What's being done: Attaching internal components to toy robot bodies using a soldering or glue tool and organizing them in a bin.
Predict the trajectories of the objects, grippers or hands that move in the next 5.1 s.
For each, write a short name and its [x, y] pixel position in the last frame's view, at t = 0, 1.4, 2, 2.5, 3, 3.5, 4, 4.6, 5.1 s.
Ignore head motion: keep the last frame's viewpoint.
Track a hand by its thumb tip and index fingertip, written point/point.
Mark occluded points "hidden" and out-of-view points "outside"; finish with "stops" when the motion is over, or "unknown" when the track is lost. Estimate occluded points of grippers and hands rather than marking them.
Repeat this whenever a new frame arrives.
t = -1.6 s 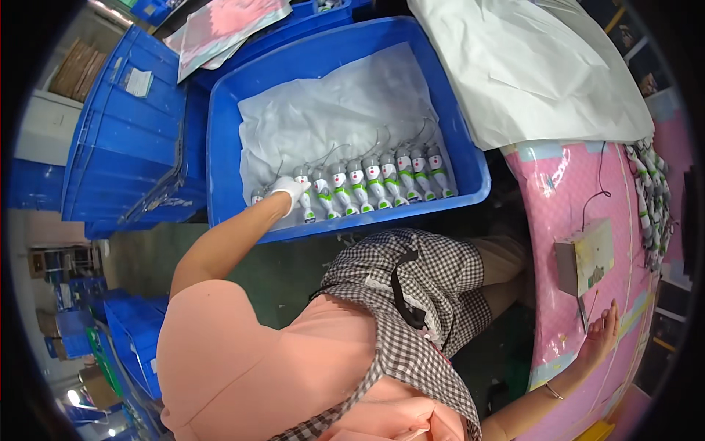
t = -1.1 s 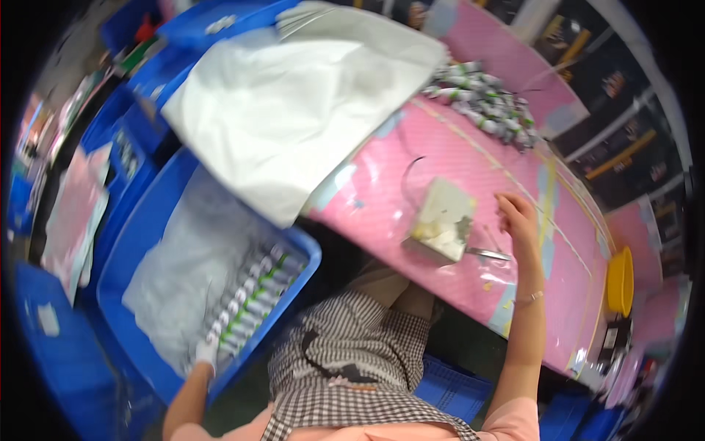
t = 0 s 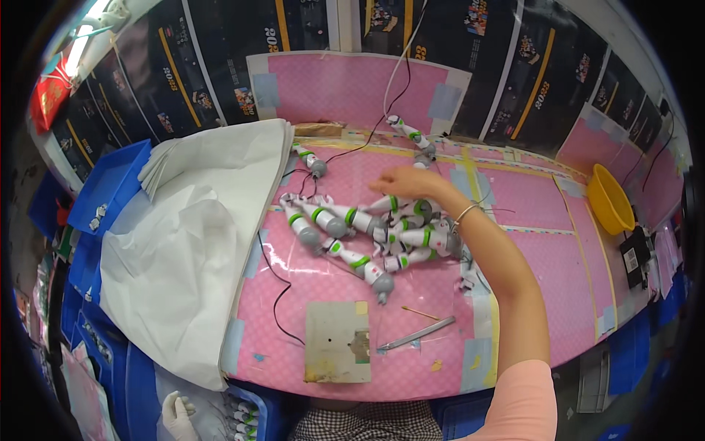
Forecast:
white and green toy robot arm: hidden [328, 401] [339, 428] [354, 427] [342, 384] [344, 384] outside outside hidden
white and green toy robot arm: [359, 265] [359, 265] [359, 265] [359, 265] [359, 265] [359, 265] [382, 222] [418, 153] [288, 385]
left hand: [176, 400]/[175, 394] [285, 390]/[308, 366] [305, 397]/[351, 402] [362, 420]/[370, 411] [337, 376]/[353, 367] [342, 376]/[354, 366] outside outside [261, 408]/[271, 396]
right hand: [379, 177]/[388, 174] [370, 438]/[362, 409] [389, 361]/[373, 347] [400, 350]/[390, 345] [381, 333]/[382, 343] [388, 327]/[388, 335] [371, 235]/[386, 227] [444, 147]/[429, 130] [316, 405]/[314, 386]

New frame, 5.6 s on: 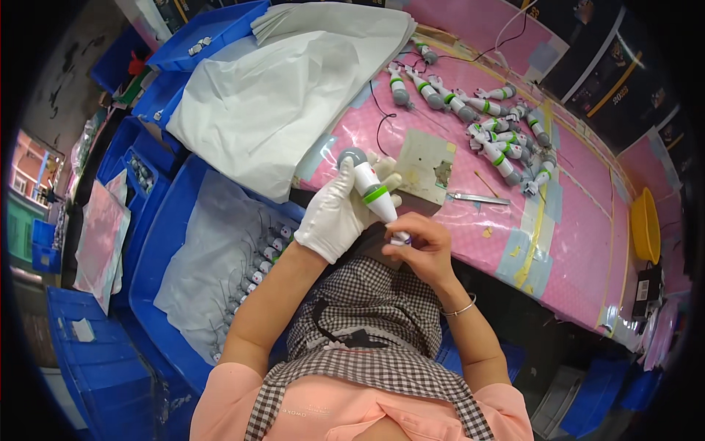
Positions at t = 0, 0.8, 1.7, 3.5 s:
white and green toy robot arm: [373, 192] [403, 250] [403, 210] [200, 294]
left hand: [347, 162]/[374, 161] [393, 219]/[407, 250] [417, 200]/[418, 199] [211, 280]/[215, 284]
right hand: [386, 252]/[390, 224] [476, 191]/[464, 182] [453, 183]/[451, 187] [508, 152]/[515, 140]

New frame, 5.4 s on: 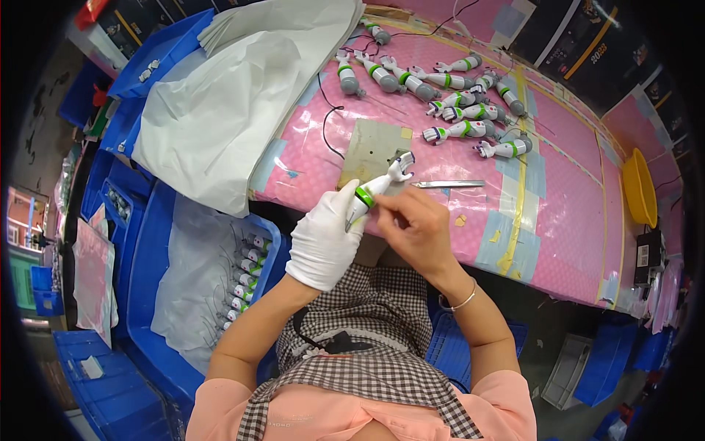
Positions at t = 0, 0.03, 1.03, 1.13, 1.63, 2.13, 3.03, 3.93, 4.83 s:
white and green toy robot arm: [365, 196] [365, 196] [366, 194] [367, 194] [366, 193] [367, 193] [339, 187] [359, 233] [357, 222]
thin wooden swab stick: [377, 200] [386, 191] [382, 197] [380, 199] [379, 199] [377, 200] [441, 171] hidden hidden
left hand: [362, 218]/[350, 182] [362, 218]/[350, 182] [360, 217]/[351, 182] [360, 217]/[351, 182] [360, 217]/[351, 183] [360, 216]/[351, 183] [324, 210]/[333, 170] [327, 190]/[383, 212] [378, 224]/[375, 214]
right hand: [392, 202]/[388, 191] [392, 202]/[388, 192] [392, 201]/[389, 193] [393, 201]/[390, 193] [387, 206]/[385, 200] [387, 206]/[385, 200] [406, 213]/[385, 190] [422, 162]/[399, 161] [429, 167]/[419, 172]

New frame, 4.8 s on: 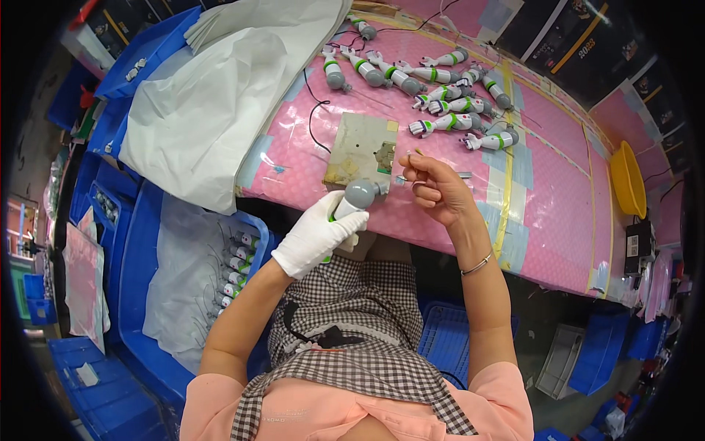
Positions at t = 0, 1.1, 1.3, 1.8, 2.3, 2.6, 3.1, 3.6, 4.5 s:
white and green toy robot arm: [345, 216] [349, 205] [352, 201] [355, 202] [364, 199] [345, 206] [212, 368] [229, 379] [216, 376]
left hand: [366, 216]/[363, 207] [361, 187]/[365, 186] [366, 183]/[370, 185] [368, 183]/[373, 185] [376, 178]/[381, 180] [372, 184]/[377, 181] [203, 353]/[205, 356] [226, 365]/[224, 374] [238, 350]/[231, 341]
right hand: [416, 159]/[406, 164] [402, 166]/[405, 169] [403, 165]/[407, 169] [403, 163]/[410, 170] [409, 153]/[416, 163] [412, 154]/[423, 160] [457, 130]/[450, 120] [450, 136]/[447, 125] [489, 158]/[488, 152]

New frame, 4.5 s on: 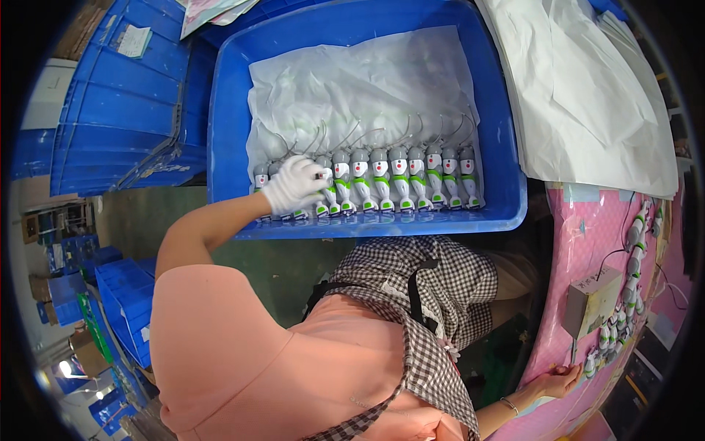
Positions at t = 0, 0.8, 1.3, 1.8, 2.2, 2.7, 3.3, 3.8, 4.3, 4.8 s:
white and green toy robot arm: [633, 284] [633, 284] [633, 284] [639, 291] [657, 326] [641, 309] [602, 264] [597, 304] [557, 325] [535, 342]
left hand: [318, 200]/[324, 187] [404, 198]/[409, 184] [382, 183]/[383, 176] [392, 185]/[399, 175] [386, 189]/[397, 176] [422, 181]/[422, 172] [617, 256]/[615, 249] [622, 267]/[615, 283] [586, 287]/[573, 321] [548, 347]/[540, 336]
right hand: [579, 366]/[582, 363] [576, 369]/[579, 364] [590, 355]/[592, 350] [637, 289]/[643, 284] [650, 354]/[654, 337] [640, 353]/[634, 333] [584, 327]/[581, 303] [540, 321]/[565, 321] [593, 350]/[596, 334] [585, 330]/[584, 323]

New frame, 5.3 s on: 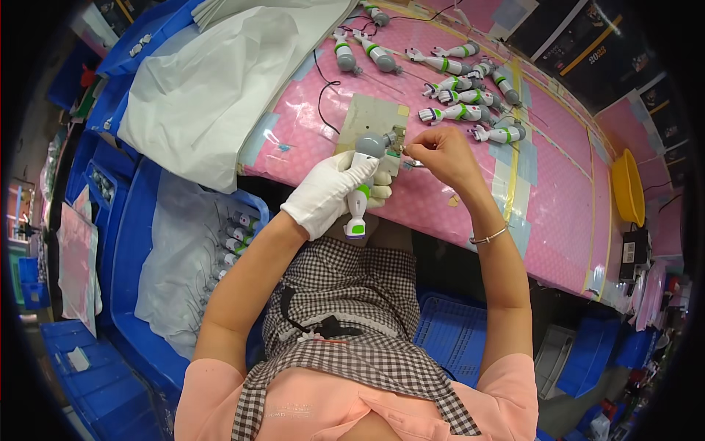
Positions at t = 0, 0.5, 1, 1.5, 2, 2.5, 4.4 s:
white and green toy robot arm: [361, 183] [366, 182] [210, 228] [234, 278] hidden hidden hidden
white and green toy robot arm: [503, 135] [503, 135] [503, 135] [503, 135] [503, 135] [503, 135] [407, 142]
left hand: [373, 158]/[384, 164] [376, 159]/[386, 166] [212, 217]/[218, 220] [236, 258]/[238, 269] [235, 254]/[222, 241] [260, 261]/[249, 239] [401, 111]/[418, 113]
right hand: [414, 149]/[412, 151] [411, 143]/[413, 155] [493, 162]/[487, 149] [492, 183]/[489, 177] [490, 183]/[488, 178] [491, 188]/[490, 182] [415, 210]/[416, 182]

